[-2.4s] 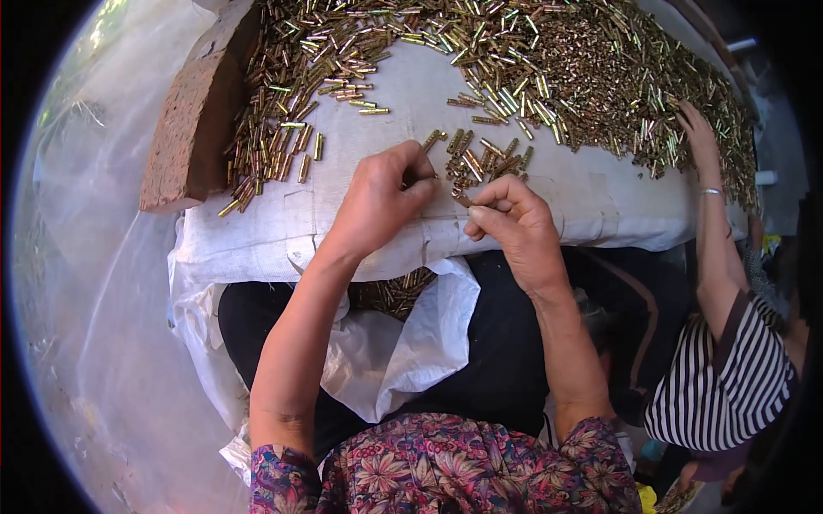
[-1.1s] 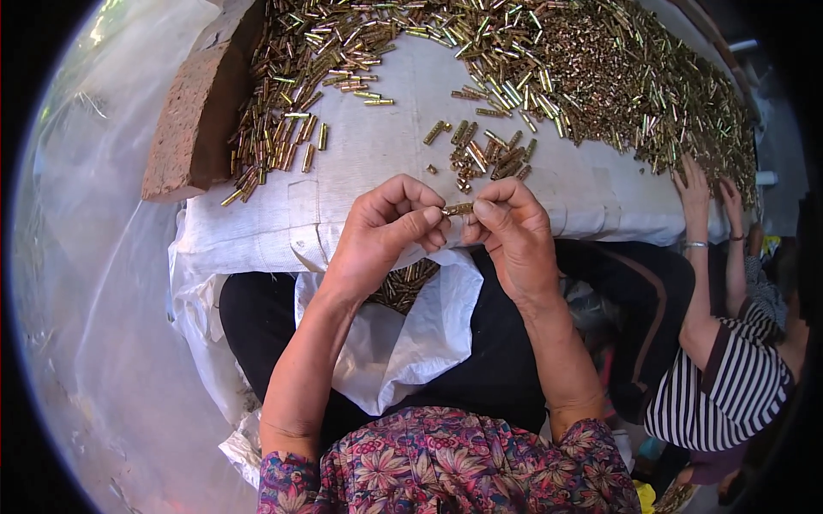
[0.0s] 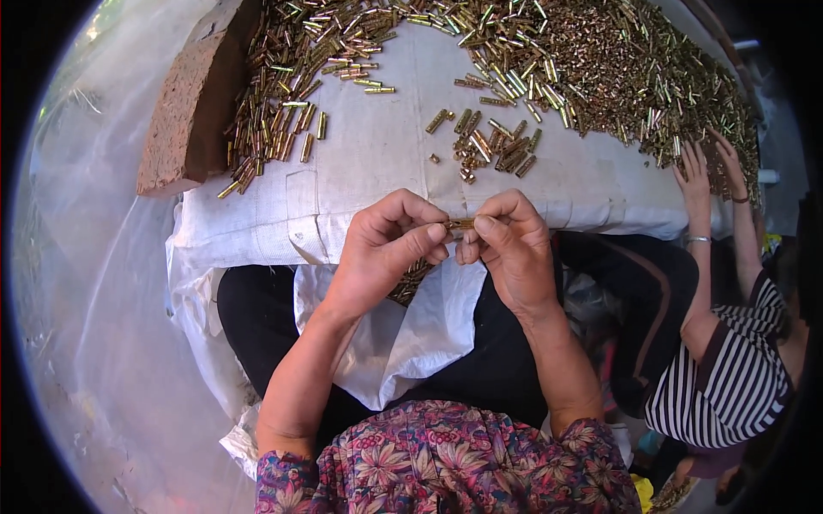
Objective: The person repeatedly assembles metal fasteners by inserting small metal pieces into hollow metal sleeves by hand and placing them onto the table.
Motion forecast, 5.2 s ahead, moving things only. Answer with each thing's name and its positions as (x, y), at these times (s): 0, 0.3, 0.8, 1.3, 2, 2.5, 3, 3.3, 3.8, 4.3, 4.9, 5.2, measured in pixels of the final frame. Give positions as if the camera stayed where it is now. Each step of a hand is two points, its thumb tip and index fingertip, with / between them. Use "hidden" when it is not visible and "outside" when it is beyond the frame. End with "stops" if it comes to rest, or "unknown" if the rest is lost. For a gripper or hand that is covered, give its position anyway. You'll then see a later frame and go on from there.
brass-colored metal sleeve: (463, 224) (462, 229) (459, 237) (447, 293) hidden hidden hidden hidden hidden hidden hidden hidden
brass-colored metal sleeve: hidden hidden hidden hidden hidden (467, 169) (456, 200) (455, 208) (453, 249) hidden hidden hidden
small metal plug: (435, 158) (435, 158) (435, 158) (435, 158) (433, 171) (431, 180) (438, 201) (439, 210) hidden hidden hidden hidden
small metal plug: (450, 116) (450, 116) (450, 116) (450, 116) (450, 116) (450, 116) (450, 116) (450, 116) (450, 116) (451, 116) (412, 139) (390, 154)
left hand: (439, 228)/(439, 226) (432, 229)/(435, 226) (438, 247)/(434, 243) (435, 312)/(429, 287) (428, 162)/(430, 156) (428, 183)/(426, 177) (426, 197)/(428, 197) (432, 212)/(428, 214) (442, 258)/(439, 246) (445, 124)/(447, 114) (429, 132)/(431, 128) (393, 158)/(395, 155)
right hand: (485, 218)/(483, 218) (483, 223)/(482, 221) (478, 232)/(480, 231) (470, 271)/(466, 275) (467, 127)/(476, 105) (487, 156)/(485, 152) (480, 191)/(473, 188) (480, 195)/(473, 197) (466, 224)/(454, 233) (497, 185)/(496, 190) (474, 87)/(472, 82) (468, 78)/(470, 76)

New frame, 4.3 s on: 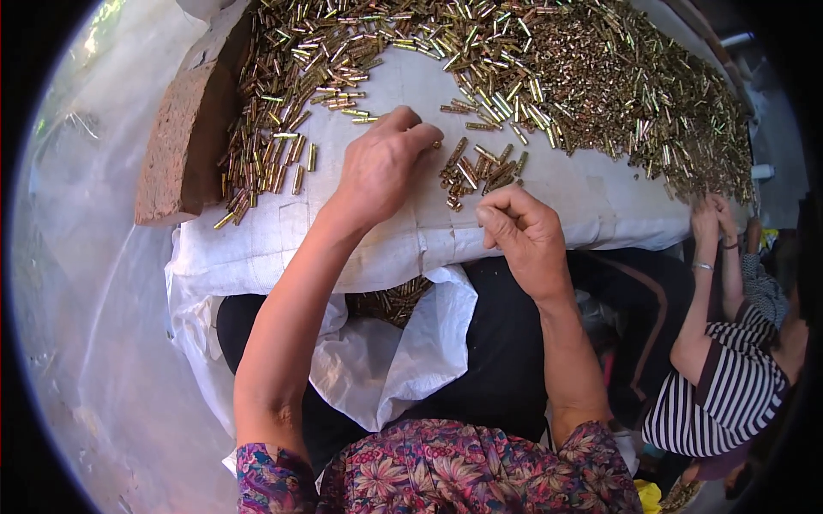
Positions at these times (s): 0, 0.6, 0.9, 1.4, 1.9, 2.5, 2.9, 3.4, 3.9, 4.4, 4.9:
small metal plug: (436, 144) (398, 170) (376, 185) (422, 236) (438, 254) (442, 271) hidden hidden hidden hidden hidden
brass-colored metal sleeve: hidden hidden hidden (465, 222) (453, 248) (455, 268) (445, 303) hidden hidden hidden hidden
left hand: (430, 152)/(433, 141) (415, 162)/(416, 157) (379, 190)/(382, 186) (413, 234)/(418, 229) (429, 252)/(429, 250) (437, 275)/(431, 270) (429, 311)/(429, 298) (420, 222)/(415, 212) (440, 186)/(431, 175) (426, 216)/(434, 213) (418, 223)/(431, 223)
right hand: (483, 211)/(482, 217) (459, 111)/(457, 105) (453, 102)/(456, 100) (486, 207)/(483, 204) (481, 235)/(476, 237) (475, 260)/(475, 260) (466, 293)/(466, 293) (478, 196)/(487, 184) (488, 177)/(494, 173) (453, 259)/(447, 219) (482, 225)/(479, 225)

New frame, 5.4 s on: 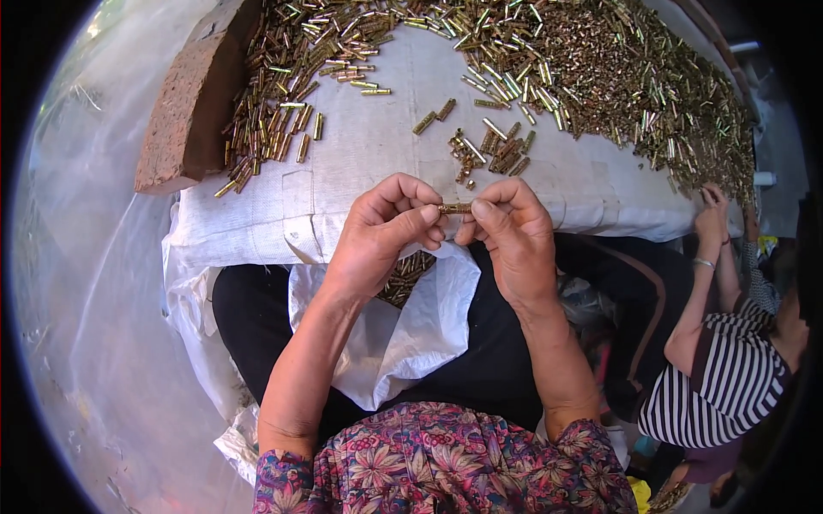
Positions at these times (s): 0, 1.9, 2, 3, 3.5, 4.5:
brass-colored metal sleeve: (457, 208) (433, 257) (434, 259) hidden hidden hidden
brass-colored metal sleeve: hidden hidden hidden (511, 130) (452, 188) (449, 224)
left hand: (431, 207)/(436, 203) (414, 254)/(413, 248) (412, 255)/(411, 250) (455, 130)/(451, 124) (443, 175)/(441, 182) (423, 215)/(423, 222)
right hand: (483, 202)/(480, 203) (454, 250)/(445, 255) (456, 249)/(449, 250) (512, 147)/(511, 139) (462, 190)/(450, 163) (474, 218)/(472, 215)

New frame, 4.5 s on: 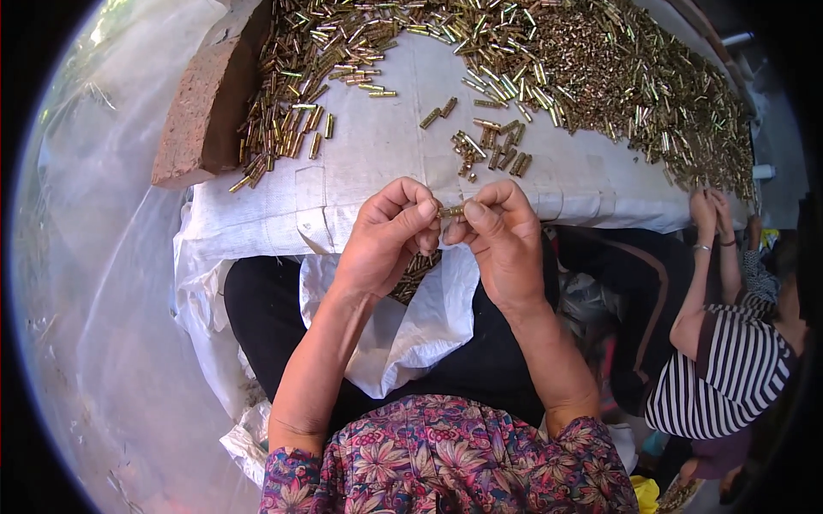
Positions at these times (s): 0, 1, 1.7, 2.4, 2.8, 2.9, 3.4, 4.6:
brass-colored metal sleeve: (453, 211) (426, 247) hidden hidden hidden hidden hidden hidden
brass-colored metal sleeve: (486, 125) (486, 125) (484, 122) (458, 195) (461, 198) (461, 200) (460, 215) hidden
small metal plug: hidden hidden hidden (443, 186) (446, 201) (447, 203) (448, 219) hidden
left hand: (428, 201)/(428, 208) (408, 241)/(399, 234) (449, 144)/(448, 137) (442, 190)/(438, 183) (443, 209)/(440, 200) (445, 211)/(441, 202) (436, 228)/(433, 222) (448, 156)/(455, 147)
right hand: (475, 205)/(474, 203) (451, 228)/(444, 235) (497, 129)/(500, 123) (461, 213)/(454, 190) (479, 187)/(478, 191) (479, 189)/(478, 194) (479, 198)/(479, 210) (492, 159)/(495, 151)

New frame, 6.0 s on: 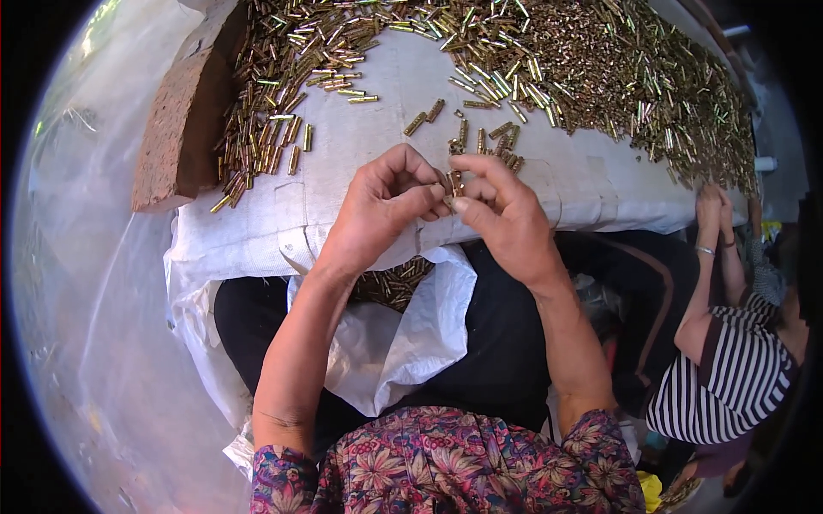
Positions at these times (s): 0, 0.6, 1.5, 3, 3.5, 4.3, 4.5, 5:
brass-colored metal sleeve: (457, 184) (456, 198) (450, 223) hidden hidden hidden hidden hidden
small metal plug: hidden (437, 202) (438, 226) hidden hidden hidden hidden hidden
brass-colored metal sleeve: (477, 105) (477, 105) (477, 105) (486, 90) (465, 180) (458, 208) (454, 219) (439, 228)
small metal plug: hidden hidden hidden hidden (448, 185) (443, 209) (439, 221) hidden
left hand: (438, 188)/(436, 188) (427, 203)/(432, 198) (429, 229)/(429, 227) (439, 113)/(444, 102) (436, 184)/(446, 179) (433, 211)/(434, 208) (429, 218)/(432, 215) (411, 232)/(401, 222)
right hand: (461, 201)/(455, 174) (476, 188)/(474, 188) (477, 206)/(470, 211) (484, 107)/(480, 92) (488, 168)/(482, 168) (487, 195)/(479, 200) (482, 203)/(474, 210) (451, 212)/(444, 215)

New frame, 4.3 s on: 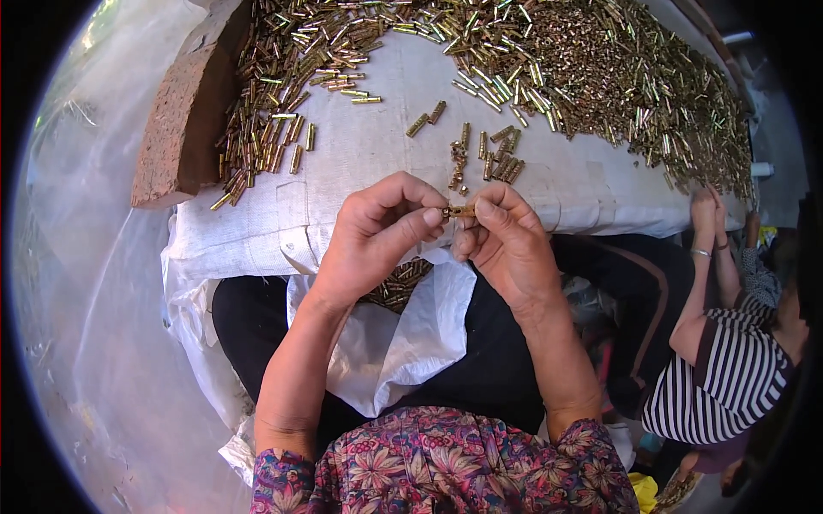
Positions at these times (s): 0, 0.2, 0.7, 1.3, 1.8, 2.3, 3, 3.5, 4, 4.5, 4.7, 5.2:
brass-colored metal sleeve: (463, 211) (458, 222) (444, 230) (427, 244) (394, 281) hidden hidden hidden hidden hidden hidden hidden
brass-colored metal sleeve: hidden hidden hidden hidden hidden hidden (498, 155) (473, 195) (459, 216) (457, 230) (457, 229) (443, 257)
small metal plug: hidden hidden hidden hidden hidden hidden hidden (440, 197) (440, 216) (441, 230) (443, 229) hidden
left hand: (436, 214)/(437, 211) (432, 220)/(435, 218) (414, 234)/(404, 224) (396, 245)/(387, 228) (360, 277)/(359, 276) (393, 230)/(391, 220) (442, 147)/(449, 141) (432, 195)/(434, 195) (428, 212)/(429, 214) (428, 221)/(425, 225) (433, 222)/(429, 225) (423, 254)/(426, 249)
right hand: (489, 199)/(481, 203) (484, 207)/(476, 214) (454, 215)/(447, 217) (436, 225)/(430, 233) (441, 255)/(436, 251) (478, 134)/(478, 117) (505, 148)/(508, 143) (492, 188)/(492, 190) (480, 211)/(478, 209) (480, 223)/(476, 226) (480, 225)/(479, 227) (469, 252)/(468, 250)

